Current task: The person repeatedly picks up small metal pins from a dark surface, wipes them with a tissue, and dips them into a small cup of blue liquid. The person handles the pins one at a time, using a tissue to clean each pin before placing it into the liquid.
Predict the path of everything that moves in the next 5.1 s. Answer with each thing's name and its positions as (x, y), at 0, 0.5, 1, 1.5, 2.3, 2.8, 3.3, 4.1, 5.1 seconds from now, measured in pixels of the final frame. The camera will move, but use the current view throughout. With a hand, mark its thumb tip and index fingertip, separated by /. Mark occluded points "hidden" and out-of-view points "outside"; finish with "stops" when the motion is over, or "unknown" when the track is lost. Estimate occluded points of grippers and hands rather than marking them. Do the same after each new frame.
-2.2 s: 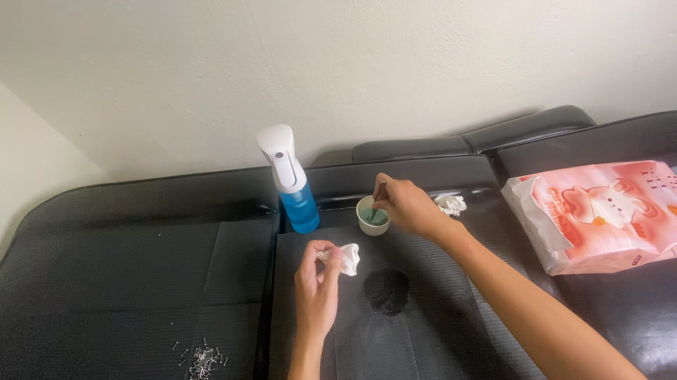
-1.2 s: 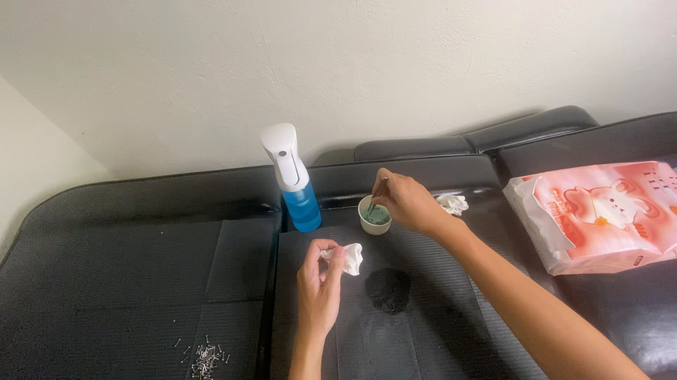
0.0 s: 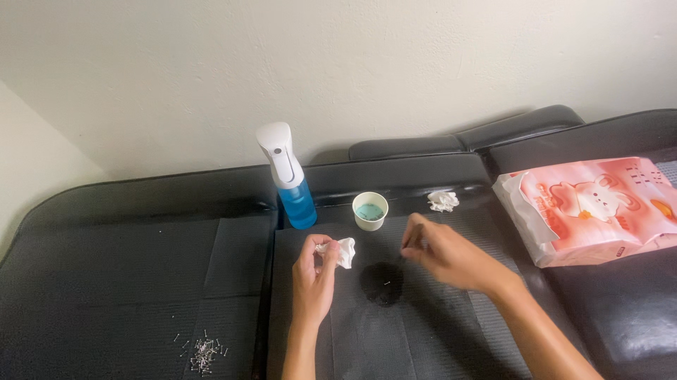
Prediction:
white handling tissue, crumpled: (342, 252) (343, 253) (343, 253) (342, 252) (349, 259) (351, 258) (358, 266) (373, 262) (381, 274)
metal tweezers: (409, 244) (435, 256) (433, 252) (433, 252) (433, 252) (433, 252) (433, 252) hidden hidden
left hand: (332, 244)/(336, 249) (334, 246)/(338, 252) (335, 245)/(343, 248) (333, 242)/(340, 249) (342, 251)/(348, 256) (345, 251)/(350, 258) (364, 254)/(347, 280) (385, 269)/(386, 264) (383, 273)/(378, 279)
right hand: (406, 253)/(408, 253) (434, 268)/(429, 231) (408, 256)/(406, 259) (401, 261)/(400, 262) (393, 278)/(394, 278) (383, 287)/(386, 289) (379, 278)/(378, 280) (385, 261)/(387, 267) (384, 265)/(385, 268)

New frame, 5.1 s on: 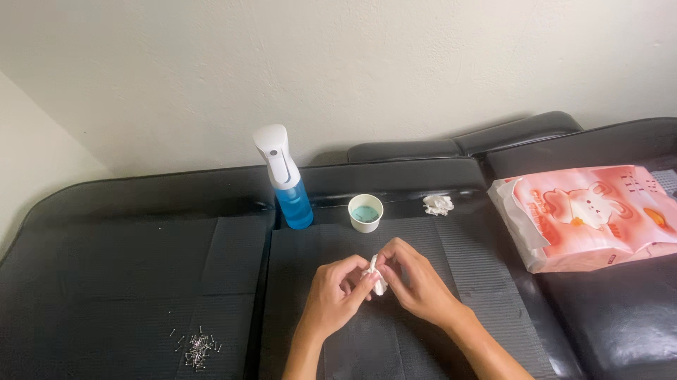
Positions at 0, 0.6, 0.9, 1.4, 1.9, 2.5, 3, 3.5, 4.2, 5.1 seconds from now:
left hand: (377, 275)/(372, 280) (378, 276)/(368, 287) (375, 272)/(373, 275) (377, 274)/(373, 281) (375, 272)/(366, 282) (381, 276)/(374, 283) (380, 279)/(378, 280) (369, 270)/(376, 279) (372, 273)/(365, 298) (374, 273)/(364, 288)
right hand: (379, 266)/(380, 269) (380, 268)/(380, 273) (386, 261)/(387, 265) (379, 268)/(380, 270) (392, 256)/(393, 261) (381, 268)/(380, 271) (379, 264)/(377, 267) (374, 269)/(370, 261) (376, 274)/(375, 269) (376, 274)/(375, 272)

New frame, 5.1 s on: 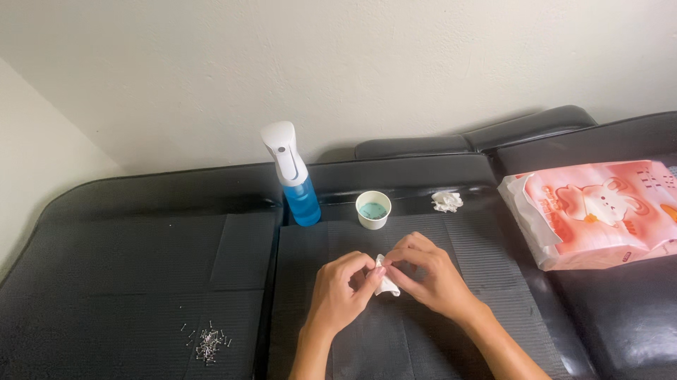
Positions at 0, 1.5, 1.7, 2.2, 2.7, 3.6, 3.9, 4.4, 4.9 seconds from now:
white handling tissue, crumpled: (385, 279) (385, 271) (384, 268) (387, 269) (386, 271) (377, 262) (353, 249) (203, 296) (105, 365)
small metal pin: hidden hidden hidden hidden hidden (385, 258) (394, 259) (317, 291) (195, 347)
left hand: (381, 269)/(371, 283) (383, 265)/(382, 272) (381, 264)/(381, 271) (383, 266)/(384, 271) (384, 267)/(386, 269) (373, 261)/(370, 263) (346, 247)/(346, 248) (192, 301)/(204, 298) (86, 376)/(101, 371)
right hand: (383, 269)/(382, 267) (384, 266)/(384, 261) (389, 262)/(388, 262) (395, 252)/(390, 257) (390, 264)/(389, 264) (391, 259)/(392, 260) (400, 254)/(400, 257) (322, 286)/(323, 292) (201, 345)/(201, 346)

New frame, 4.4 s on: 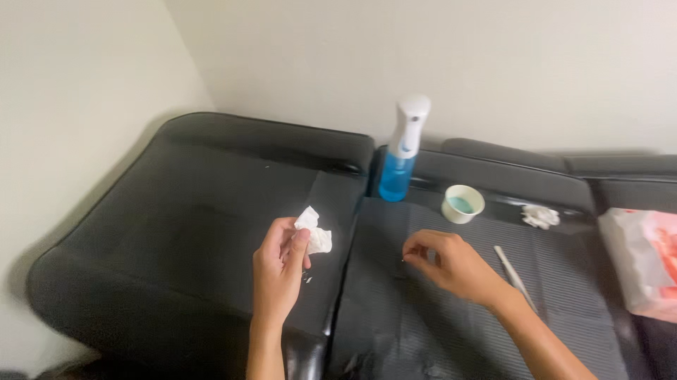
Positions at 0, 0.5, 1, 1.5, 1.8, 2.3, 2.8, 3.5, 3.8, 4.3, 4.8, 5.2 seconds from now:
white handling tissue, crumpled: (313, 231) (216, 264) (332, 257) (446, 217) (445, 228) (440, 225) stops
metal tweezers: (515, 278) (515, 278) (515, 278) (511, 277) (540, 221) (476, 182) (474, 187) (524, 239) (512, 272) hidden hidden hidden
small metal pin: (403, 261) (283, 275) hidden hidden hidden hidden hidden hidden hidden hidden hidden hidden
left hand: (305, 232)/(310, 234) (203, 267)/(211, 268) (326, 258)/(323, 252) (452, 215)/(442, 210) (444, 225)/(441, 224) (437, 222)/(435, 222) stops
right hand: (409, 257)/(408, 263) (288, 275)/(288, 276) (394, 257)/(390, 253) (506, 279)/(518, 281) (527, 230)/(530, 237) (465, 188)/(475, 187) (470, 188)/(479, 190) (510, 236)/(511, 240) (501, 274)/(511, 254) (494, 263)/(496, 260) stops

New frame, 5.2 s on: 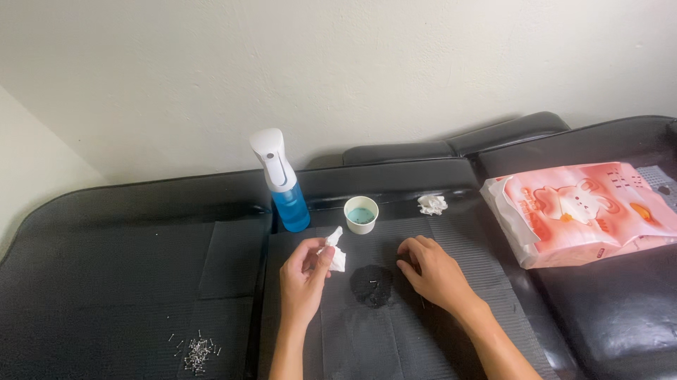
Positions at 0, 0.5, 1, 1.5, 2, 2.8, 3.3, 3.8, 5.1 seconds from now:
white handling tissue, crumpled: (334, 251) (335, 253) (334, 253) (336, 252) (351, 266) (365, 272) (362, 270) (359, 268) (358, 262)
small metal pin: (373, 282) (373, 282) (373, 282) (374, 275) (374, 268) (373, 267) (372, 266) (374, 264) (376, 260)
left hand: (331, 250)/(334, 248) (329, 249)/(331, 247) (330, 251)/(332, 247) (331, 250)/(333, 248) (350, 261)/(351, 259) (372, 273)/(367, 276) (368, 271)/(364, 268) (365, 271)/(362, 264) (364, 266)/(360, 260)
right hand: (403, 265)/(404, 261) (401, 265)/(402, 259) (402, 265)/(404, 261) (375, 279)/(375, 278) (383, 268)/(382, 272) (375, 267)/(378, 274) (377, 265)/(378, 272) (381, 262)/(382, 272) (382, 261)/(382, 268)

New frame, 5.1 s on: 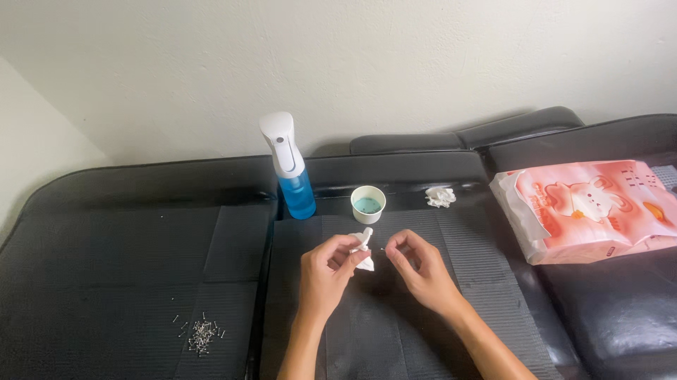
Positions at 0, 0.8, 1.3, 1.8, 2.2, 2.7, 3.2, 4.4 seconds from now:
white handling tissue, crumpled: (364, 250) (375, 256) (378, 259) (376, 257) (376, 257) (373, 255) (371, 253) (125, 352)
small metal pin: (383, 249) hidden hidden (382, 254) (382, 253) (382, 252) (392, 246) (191, 333)
left hand: (371, 254)/(366, 248) (374, 257)/(375, 248) (383, 264)/(381, 254) (380, 259)/(375, 257) (380, 258)/(377, 254) (374, 255)/(375, 251) (370, 256)/(372, 250) (110, 359)/(121, 350)
right hand: (388, 250)/(388, 257) (390, 254)/(388, 255) (386, 255)/(385, 254) (388, 255)/(389, 257) (385, 256)/(386, 255) (389, 253)/(388, 259) (399, 247)/(398, 251) (199, 332)/(201, 336)

